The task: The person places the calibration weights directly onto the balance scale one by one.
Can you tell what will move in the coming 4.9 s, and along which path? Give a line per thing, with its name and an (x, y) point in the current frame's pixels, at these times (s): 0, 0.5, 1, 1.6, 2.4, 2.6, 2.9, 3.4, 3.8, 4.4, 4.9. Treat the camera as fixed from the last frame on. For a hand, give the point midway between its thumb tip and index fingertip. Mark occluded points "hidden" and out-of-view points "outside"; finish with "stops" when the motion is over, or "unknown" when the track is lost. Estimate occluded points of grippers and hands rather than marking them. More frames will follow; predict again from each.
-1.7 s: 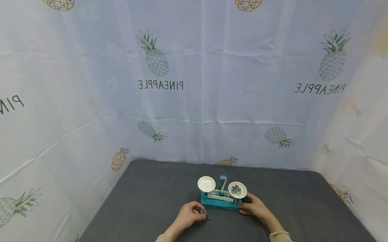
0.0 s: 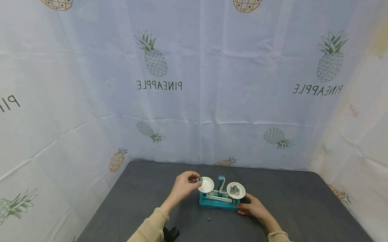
left hand: (200, 183) (204, 182) (205, 183) (207, 182) (202, 184) (202, 188) (204, 196) (208, 213) (208, 221) (210, 224) (210, 224)

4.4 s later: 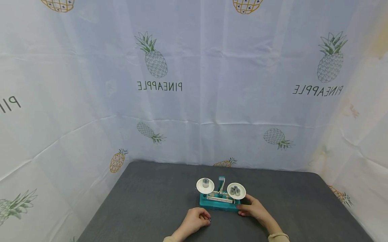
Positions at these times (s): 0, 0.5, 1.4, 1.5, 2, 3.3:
small silver calibration weight: (209, 220) (208, 216) (206, 209) (204, 205) (202, 187) (204, 186)
left hand: (210, 225) (210, 225) (206, 212) (204, 208) (203, 191) (204, 189)

